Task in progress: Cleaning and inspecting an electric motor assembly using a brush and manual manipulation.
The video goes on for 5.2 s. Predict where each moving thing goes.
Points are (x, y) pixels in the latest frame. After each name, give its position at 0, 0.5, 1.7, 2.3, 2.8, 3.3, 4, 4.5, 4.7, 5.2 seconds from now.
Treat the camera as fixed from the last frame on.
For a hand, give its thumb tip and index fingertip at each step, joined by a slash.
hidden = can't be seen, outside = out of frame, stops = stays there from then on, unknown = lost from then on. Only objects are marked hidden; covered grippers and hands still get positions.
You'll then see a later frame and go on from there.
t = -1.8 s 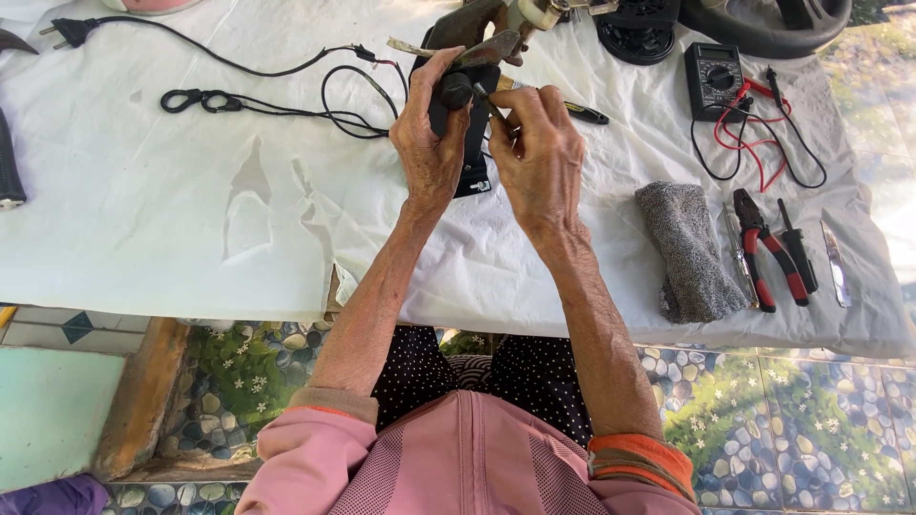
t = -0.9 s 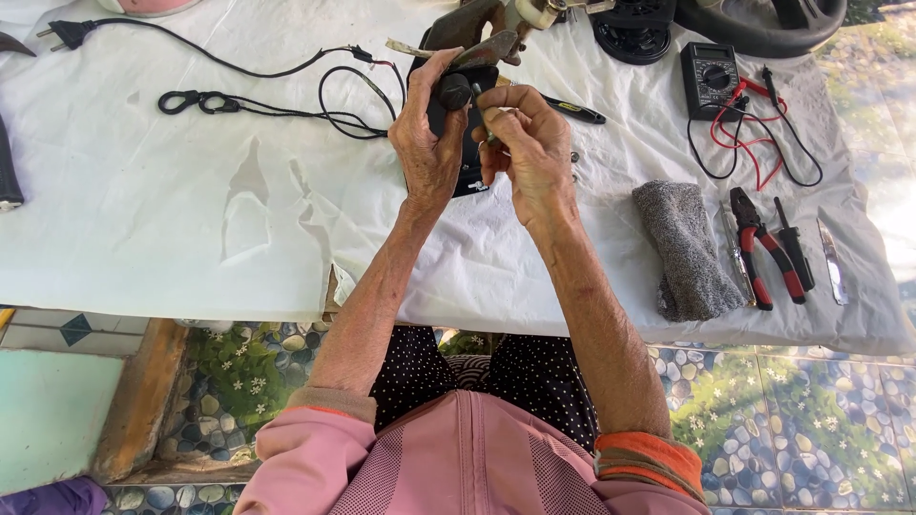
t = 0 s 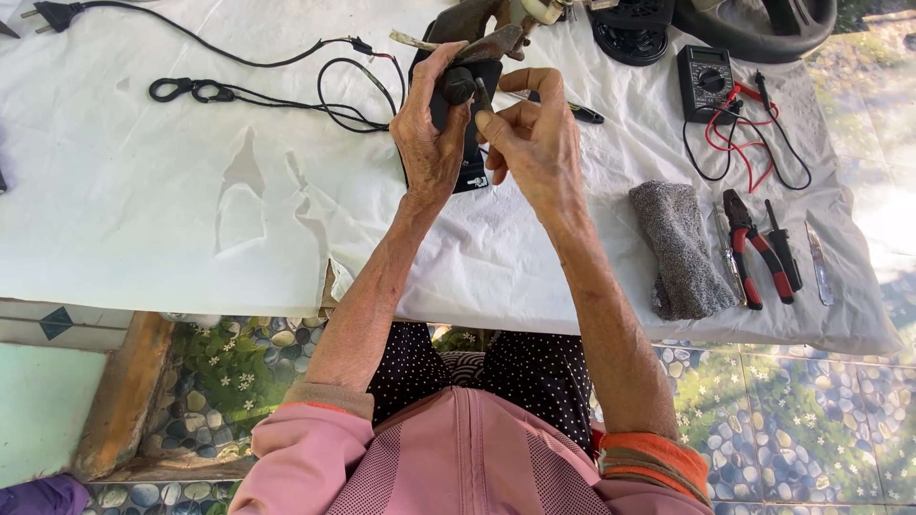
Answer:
right hand: (480, 121)/(504, 84) (502, 103)/(500, 90) (498, 113)/(509, 86) (498, 108)/(491, 104) (493, 109)/(486, 138) (484, 121)/(493, 148) (502, 102)/(481, 136) (495, 113)/(480, 140) (479, 121)/(482, 141) (472, 128)/(488, 140)

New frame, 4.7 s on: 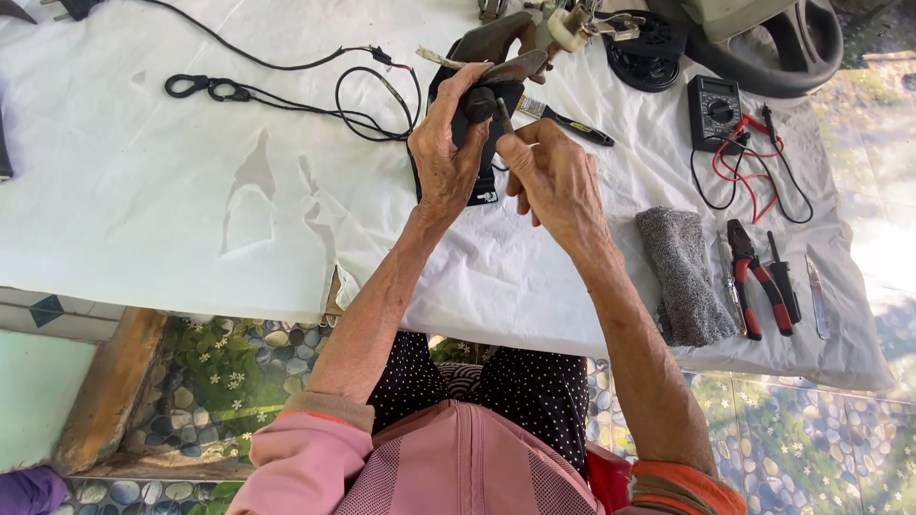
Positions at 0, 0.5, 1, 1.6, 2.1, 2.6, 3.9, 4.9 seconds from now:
right hand: (507, 138)/(504, 157) (498, 144)/(509, 156) (499, 145)/(512, 158) (501, 148)/(516, 153) (503, 147)/(525, 147) (499, 144)/(514, 155) (520, 127)/(502, 156) (504, 129)/(493, 162)

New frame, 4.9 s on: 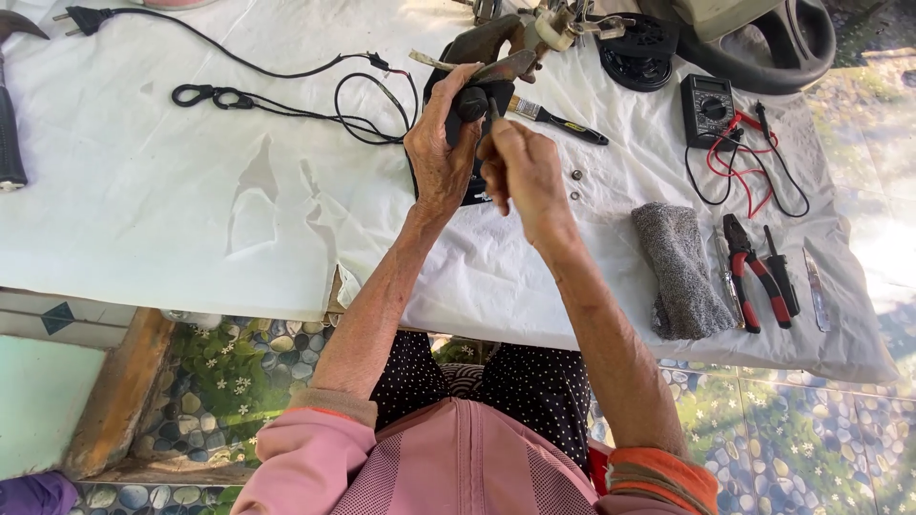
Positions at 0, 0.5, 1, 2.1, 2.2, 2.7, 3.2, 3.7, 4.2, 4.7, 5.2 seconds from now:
right hand: (498, 125)/(488, 157) (492, 146)/(506, 127) (493, 151)/(501, 141) (494, 138)/(508, 154) (502, 131)/(498, 154) (496, 138)/(509, 154) (503, 130)/(518, 144) (501, 132)/(515, 143) (500, 138)/(511, 157) (526, 118)/(496, 149) (500, 140)/(509, 146)

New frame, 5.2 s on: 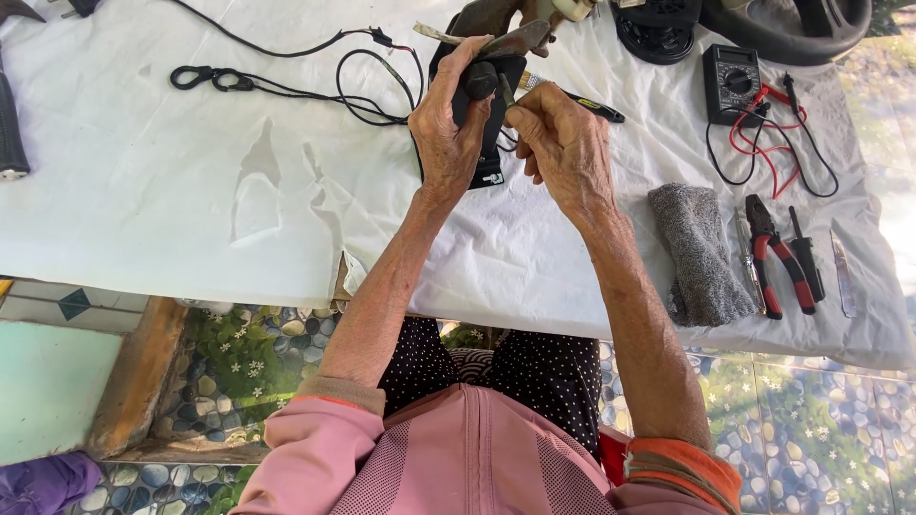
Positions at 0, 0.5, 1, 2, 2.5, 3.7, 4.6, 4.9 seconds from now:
black and rusty motor assembly: (494, 64) (500, 60) (501, 64) (496, 59) (492, 57) (484, 68) (474, 61) (475, 55)
left hand: (497, 94)/(483, 45) (498, 97)/(487, 43) (499, 100)/(487, 44) (487, 79)/(484, 31) (486, 76)/(482, 30) (480, 83)/(478, 34) (473, 79)/(474, 31) (473, 76)/(471, 28)
right hand: (506, 113)/(517, 119) (508, 115)/(523, 61) (504, 104)/(525, 65) (499, 87)/(512, 73) (501, 98)/(515, 75) (500, 124)/(490, 127) (494, 139)/(495, 123) (492, 142)/(494, 125)

